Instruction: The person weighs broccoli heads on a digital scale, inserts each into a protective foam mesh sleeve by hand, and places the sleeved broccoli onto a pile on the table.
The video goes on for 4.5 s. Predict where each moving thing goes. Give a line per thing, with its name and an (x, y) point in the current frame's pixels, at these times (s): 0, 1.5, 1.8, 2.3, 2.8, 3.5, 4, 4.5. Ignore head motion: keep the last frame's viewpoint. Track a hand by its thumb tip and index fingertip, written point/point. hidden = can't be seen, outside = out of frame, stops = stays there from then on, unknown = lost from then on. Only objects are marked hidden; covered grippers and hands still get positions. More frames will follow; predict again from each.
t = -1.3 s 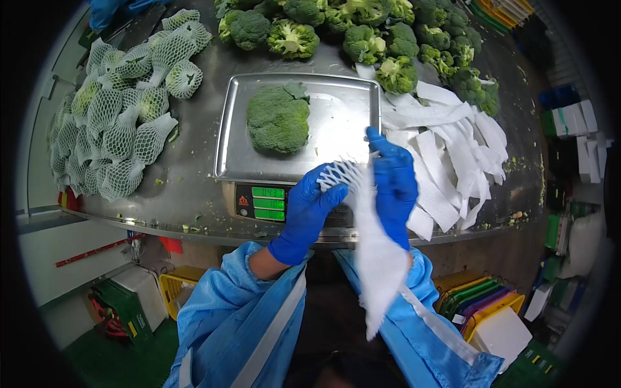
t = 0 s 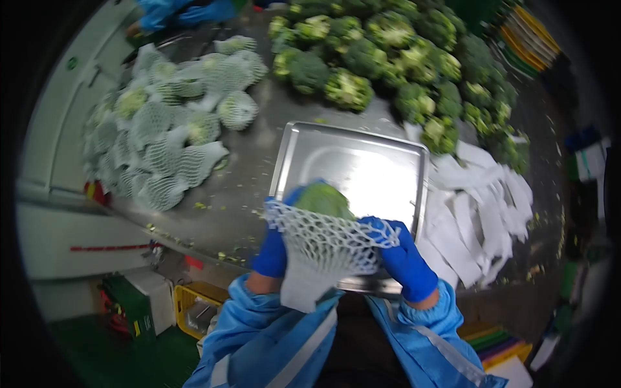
broccoli head: (322, 209) (109, 103) (103, 127) (121, 217) (125, 207) stops
white foam mesh sleeve: (320, 247) (110, 99) (103, 126) (121, 217) (125, 207) stops
broccoli head: (440, 134) (440, 134) (440, 134) (440, 134) (440, 134) (441, 131) (392, 190) (380, 183)
white foam mesh sleeve: hidden hidden hidden hidden hidden hidden (502, 187) (487, 176)
left hand: (288, 211)/(311, 207) (93, 128)/(104, 113) (107, 137)/(111, 132) (104, 218)/(110, 210) (123, 221)/(123, 217) (187, 191)/(176, 176) (369, 192)/(374, 172) (386, 203)/(379, 159)
right hand: (373, 243)/(358, 226) (312, 211)/(301, 213) (306, 215)/(296, 218) (297, 228)/(288, 229) (241, 234)/(239, 236) (441, 136)/(465, 130) (449, 212)/(431, 204) (482, 182)/(489, 173)

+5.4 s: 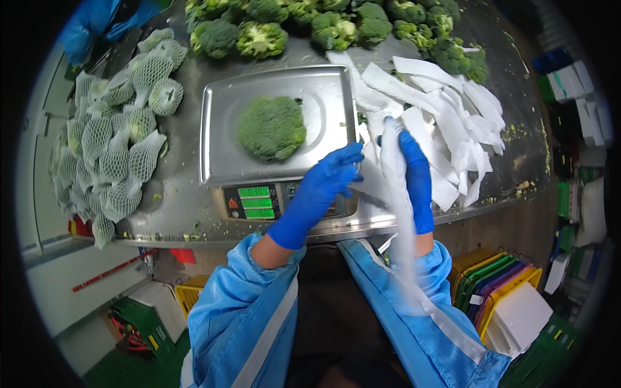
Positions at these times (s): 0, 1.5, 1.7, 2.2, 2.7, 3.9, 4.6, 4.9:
broccoli head: (272, 127) (249, 176) (266, 210) (216, 164) (129, 62) stops
white foam mesh sleeve: (398, 199) (254, 226) (256, 224) (212, 171) (129, 61) stops
broccoli head: (335, 31) (335, 31) (335, 31) (335, 31) (335, 31) (266, 81) (279, 118) (279, 118)
white foam mesh sleeve: hidden hidden hidden hidden hidden hidden (420, 103) (341, 169)
left hand: (356, 167)/(357, 151) (210, 163)/(238, 145) (223, 186)/(252, 167) (197, 164)/(212, 147) (114, 93)/(122, 81) (234, 84)/(224, 56) (295, 158)/(272, 110) (337, 177)/(337, 158)
right hand: (404, 136)/(387, 127) (287, 204)/(275, 192) (286, 189)/(272, 194) (259, 186)/(249, 188) (338, 79)/(328, 85) (292, 56)/(285, 33) (421, 123)/(426, 109) (365, 146)/(389, 108)

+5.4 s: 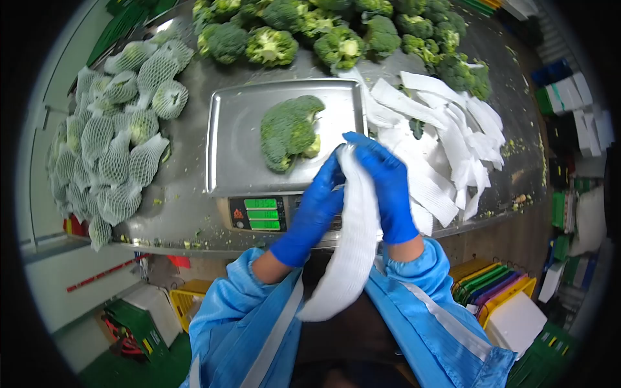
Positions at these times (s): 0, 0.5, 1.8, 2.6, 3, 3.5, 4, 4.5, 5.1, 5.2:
broccoli head: (290, 131) (290, 131) (294, 217) (68, 112) (96, 122) hidden hidden hidden hidden hidden
white foam mesh sleeve: (351, 238) (304, 247) (280, 211) (68, 113) (96, 123) hidden hidden hidden hidden hidden
broccoli head: (340, 48) (340, 48) (340, 48) (340, 48) (339, 49) (311, 49) (277, 127) (295, 121) (290, 118) (290, 118)
white foam mesh sleeve: hidden hidden hidden hidden hidden hidden (478, 142) (476, 158) (433, 196) (429, 204)
left hand: (350, 186)/(345, 160) (283, 189)/(285, 184) (236, 185)/(263, 171) (61, 135)/(70, 125) (97, 129)/(104, 118) (217, 73)/(223, 68) (312, 145)/(271, 94) (325, 146)/(299, 96) (394, 202)/(395, 185) (387, 203)/(388, 184)
right hand: (359, 156)/(352, 140) (324, 222)/(309, 216) (326, 185)/(314, 162) (338, 127)/(323, 138) (344, 50)/(359, 40) (338, 54)/(350, 33) (397, 149)/(409, 127) (469, 184)/(478, 176) (379, 262)/(378, 238) (454, 198)/(476, 171)

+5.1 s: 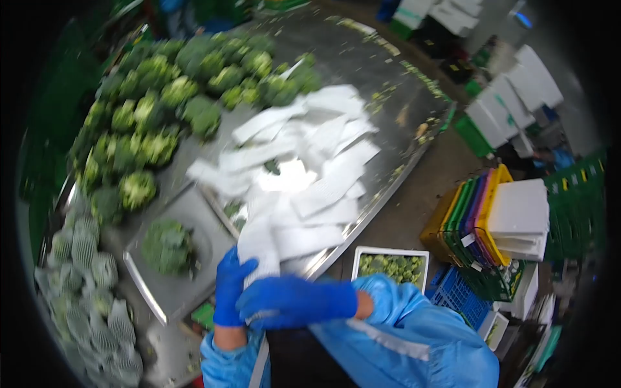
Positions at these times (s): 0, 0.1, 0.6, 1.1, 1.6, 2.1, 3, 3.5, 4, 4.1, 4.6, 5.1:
broccoli head: (168, 246) (168, 246) (168, 246) (168, 246) (168, 246) (193, 314) (55, 296) (52, 277) stops
white foam mesh sleeve: (260, 242) (255, 255) (244, 306) (215, 323) (181, 269) (190, 325) (54, 294) (50, 277) stops
broccoli head: (150, 113) (150, 113) (150, 113) (150, 113) (150, 113) (150, 113) (150, 113) (150, 113) (108, 154) (98, 169) (154, 254) (161, 260)
white foam mesh sleeve: hidden hidden hidden hidden hidden hidden hidden hidden hidden hidden (269, 239) (243, 257)
left hand: (253, 261)/(253, 243) (253, 263)/(246, 248) (231, 252)/(227, 235) (176, 290)/(178, 284) (158, 283)/(151, 282) (155, 316)/(168, 296) (63, 305)/(58, 305) (55, 293)/(54, 286) (85, 283)/(88, 273) (96, 272)/(94, 258) (160, 269)/(134, 255) (242, 278)/(230, 259)
right hand: (261, 316)/(245, 301) (272, 233)/(280, 193) (230, 244)/(224, 237) (211, 287)/(205, 290) (189, 238)/(171, 207) (181, 297)/(181, 299) (172, 285)/(173, 294) (135, 200)/(136, 183) (118, 173)/(116, 138) (108, 191)/(111, 150) (264, 204)/(246, 175) (231, 254)/(225, 220)

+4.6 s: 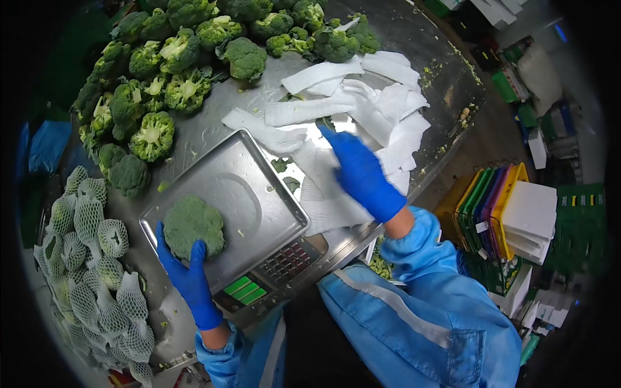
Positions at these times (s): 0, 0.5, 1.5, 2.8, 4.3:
broccoli head: (193, 227) (195, 230) (195, 230) (222, 327) (79, 334)
white foam mesh sleeve: (340, 209) (324, 235) (268, 283) (219, 334) (78, 333)
left hand: (199, 245)/(161, 228) (330, 259)/(312, 236) (227, 293)/(219, 283) (206, 320)/(208, 300) (92, 343)/(94, 337)
right hand: (334, 168)/(320, 132) (329, 233)/(327, 191) (248, 247)/(228, 240) (219, 284)/(212, 291) (128, 129)/(140, 94)

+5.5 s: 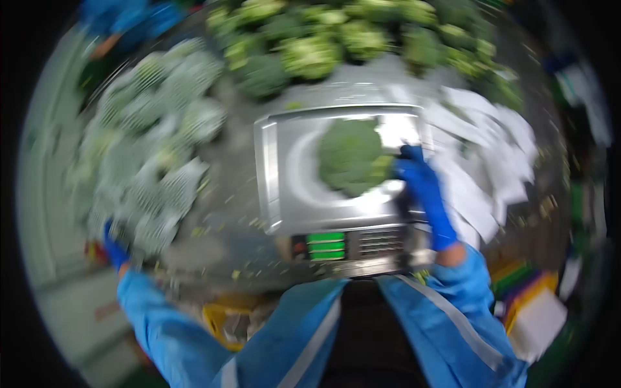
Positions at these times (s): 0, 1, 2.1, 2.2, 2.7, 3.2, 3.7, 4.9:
broccoli head: (118, 225) (114, 240) (114, 240) (114, 240) (114, 240) (114, 240) (114, 240) hidden
white foam mesh sleeve: (118, 225) (114, 240) (114, 240) (114, 240) (114, 240) (114, 240) (114, 240) hidden
broccoli head: (353, 155) (361, 159) (361, 159) (361, 159) (363, 152) (353, 280) (254, 244) hidden
white foam mesh sleeve: hidden (437, 243) (378, 318) (383, 304) (365, 167) (342, 297) (242, 246) hidden
left hand: (109, 228)/(111, 219) (441, 261)/(430, 215) (358, 268)/(367, 254) (363, 280)/(372, 267) (333, 137)/(327, 118) (316, 247)/(345, 234) (240, 225)/(259, 200) (223, 143)/(234, 134)
right hand: (402, 166)/(403, 146) (454, 236)/(464, 216) (409, 277)/(382, 264) (418, 260)/(390, 250) (402, 175)/(401, 158) (401, 287)/(368, 270) (309, 247)/(292, 241) (327, 47)/(330, 34)

